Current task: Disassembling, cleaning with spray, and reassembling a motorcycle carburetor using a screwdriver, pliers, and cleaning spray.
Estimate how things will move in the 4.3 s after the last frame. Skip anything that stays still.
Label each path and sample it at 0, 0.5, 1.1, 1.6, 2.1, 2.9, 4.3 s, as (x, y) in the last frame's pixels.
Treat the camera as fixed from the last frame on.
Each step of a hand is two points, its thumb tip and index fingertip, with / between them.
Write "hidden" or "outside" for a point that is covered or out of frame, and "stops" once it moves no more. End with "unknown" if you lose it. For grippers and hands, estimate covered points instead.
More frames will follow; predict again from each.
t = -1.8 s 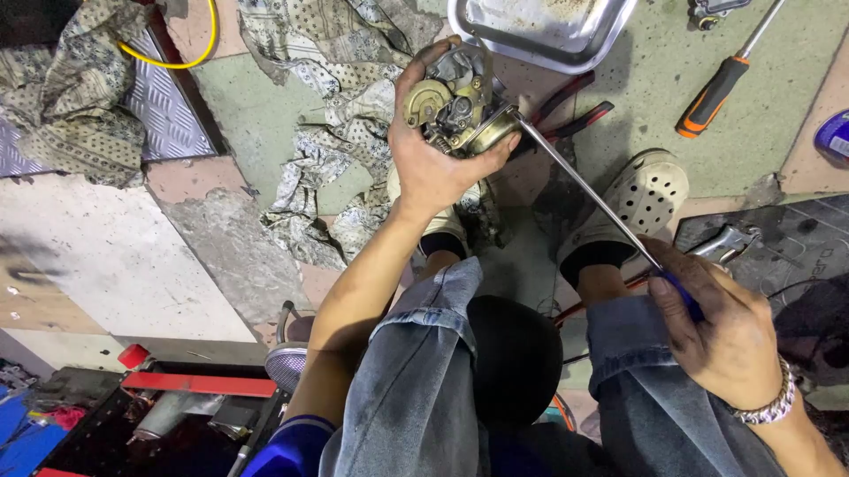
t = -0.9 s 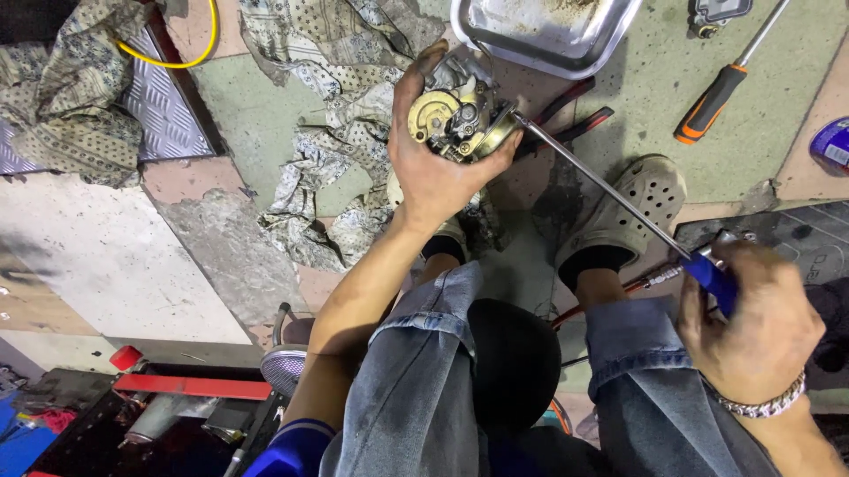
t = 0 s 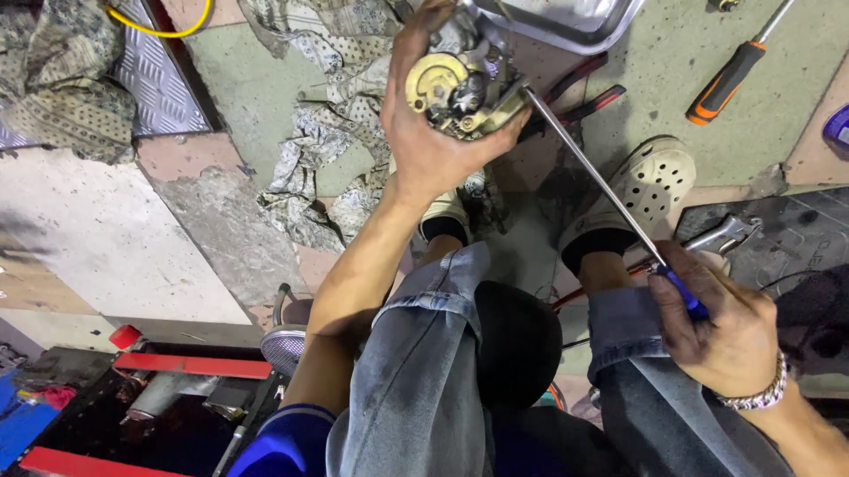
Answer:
metal carburetor with brass cap: (464, 82) (471, 92) (432, 61) (440, 69) (437, 75) (441, 78) (473, 79)
long blue-handled screwdriver: (624, 212) (614, 215) (585, 212) (589, 212) (597, 232) (607, 226) (635, 213)
left hand: (524, 109)/(436, 17) (519, 116)/(455, 33) (471, 83)/(425, 25) (499, 95)/(419, 26) (496, 93)/(408, 34) (503, 99)/(397, 34) (533, 104)/(446, 28)
right hand: (662, 279)/(669, 241) (648, 282)/(647, 254) (642, 267)/(639, 240) (645, 265)/(643, 228) (655, 282)/(637, 293) (663, 274)/(664, 256) (679, 272)/(683, 249)

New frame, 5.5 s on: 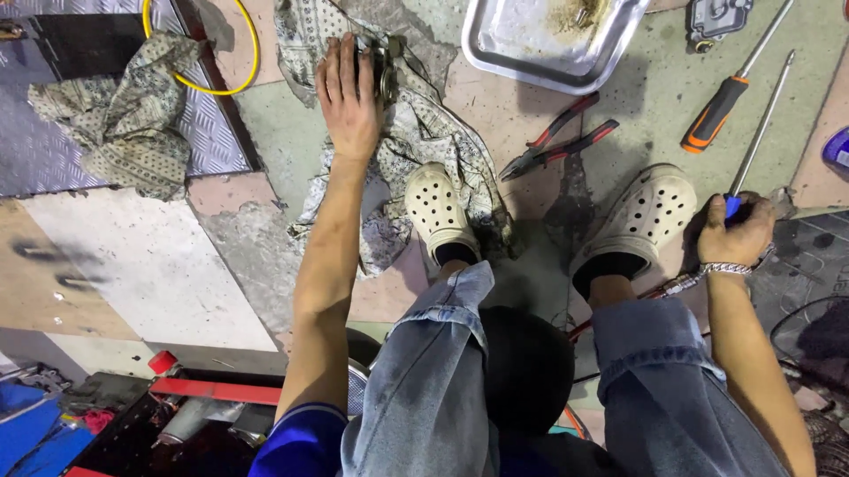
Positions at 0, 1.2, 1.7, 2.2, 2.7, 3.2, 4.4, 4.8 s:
metal carburetor with brass cap: (377, 74) (353, 71) stops
long blue-handled screwdriver: (755, 142) (774, 166) stops
blue spray can with red straw: (838, 151) (838, 151) (838, 151) (816, 225) (737, 277) stops
right hand: (720, 198)/(740, 200) (793, 228)/(836, 217) outside outside (830, 302)/outside (816, 300)/outside (808, 295)/outside (788, 292)/outside

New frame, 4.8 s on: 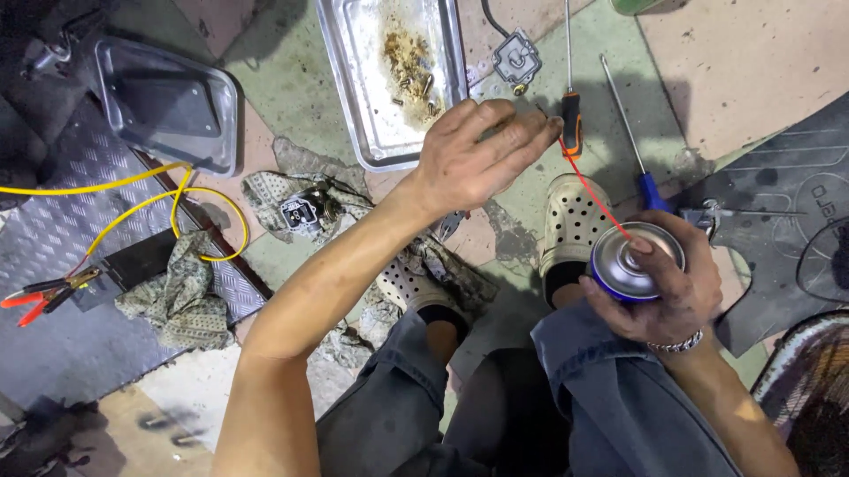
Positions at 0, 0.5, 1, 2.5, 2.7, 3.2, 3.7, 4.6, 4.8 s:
blue spray can with red straw: (634, 264) (631, 277) (624, 261) (604, 255) (607, 254) (599, 255) (598, 253) (684, 186) (717, 163)
left hand: (544, 134)/(555, 123) (549, 139)/(559, 126) (561, 143)/(568, 130) (588, 124)/(585, 124) (588, 123)/(585, 124) (593, 124)/(588, 124) (584, 125)/(581, 124) (529, 125)/(524, 123) (528, 135)/(528, 132)
right hand: (586, 274)/(635, 241) (583, 280)/(643, 247) (617, 266)/(686, 235) (647, 229)/(708, 181) (653, 228)/(713, 177) (649, 230)/(706, 180) (648, 228)/(706, 179) (688, 170)/(780, 164) (686, 182)/(790, 177)

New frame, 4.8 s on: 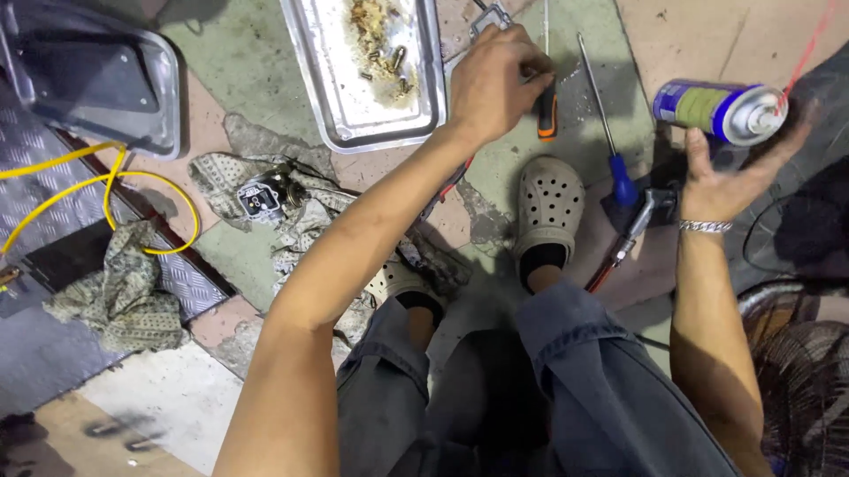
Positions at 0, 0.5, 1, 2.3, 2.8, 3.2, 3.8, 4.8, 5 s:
metal air blow gun: (655, 204) (684, 200) (661, 267) outside outside outside outside outside outside
left hand: (542, 77)/(543, 73) (574, 117)/(572, 102) (577, 136)/(594, 128) outside outside unknown
right hand: (692, 126)/(799, 113) (655, 214)/(722, 193) (694, 276)/(661, 235) outside outside outside outside outside outside

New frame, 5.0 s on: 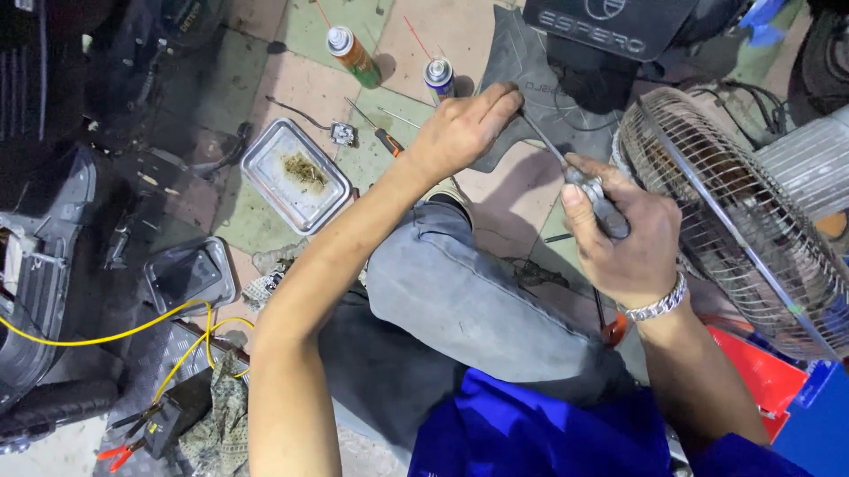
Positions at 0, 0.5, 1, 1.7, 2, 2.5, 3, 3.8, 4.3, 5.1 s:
metal air blow gun: (588, 189) (621, 198) (531, 227) (489, 254) (489, 257) (564, 248) (636, 248) (631, 250) (633, 254) (619, 259)
small brass carburetor jet: hidden (502, 95) hidden hidden hidden (496, 23) (523, 63) (510, 66) hidden hidden
left hand: (506, 111)/(515, 92) (498, 93)/(498, 73) (527, 80)/(526, 56) (574, 112)/(585, 100) (585, 122)/(591, 118) (465, 19)/outside (489, 58)/(505, 27) (479, 64)/(488, 46) (527, 81)/(514, 66) (537, 108)/(520, 103)
right hand: (566, 195)/(573, 174) (592, 197)/(602, 157) (518, 248)/(521, 196) (473, 259)/(480, 224) (475, 262)/(482, 228) (551, 268)/(558, 211) (673, 293)/(646, 220) (662, 301)/(642, 228) (663, 293)/(644, 222) (646, 302)/(632, 235)

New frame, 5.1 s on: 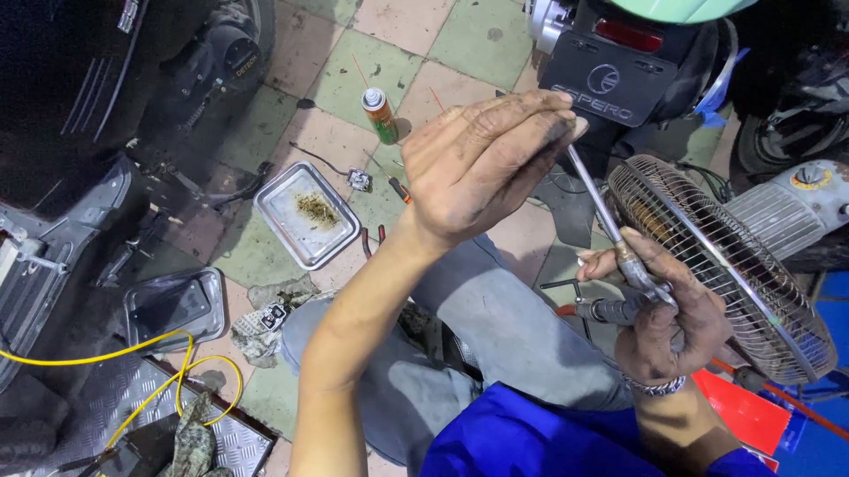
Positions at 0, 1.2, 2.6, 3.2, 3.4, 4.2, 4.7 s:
metal air blow gun: (631, 265) (632, 267) (658, 269) (558, 237) (548, 237) (510, 224) (520, 214)
small brass carburetor jet: hidden hidden hidden (500, 73) (520, 86) (453, 92) (348, 139)
left hand: (571, 126)/(562, 119) (551, 122)/(555, 104) (518, 102)/(504, 110) (472, 97)/(474, 56) (488, 121)/(485, 71) (428, 135)/(413, 86) (338, 161)/(321, 143)
right hand: (658, 302)/(641, 245) (654, 296)/(640, 243) (685, 304)/(678, 249) (559, 258)/(555, 197) (550, 254)/(542, 198) (506, 234)/(493, 179) (508, 224)/(511, 189)

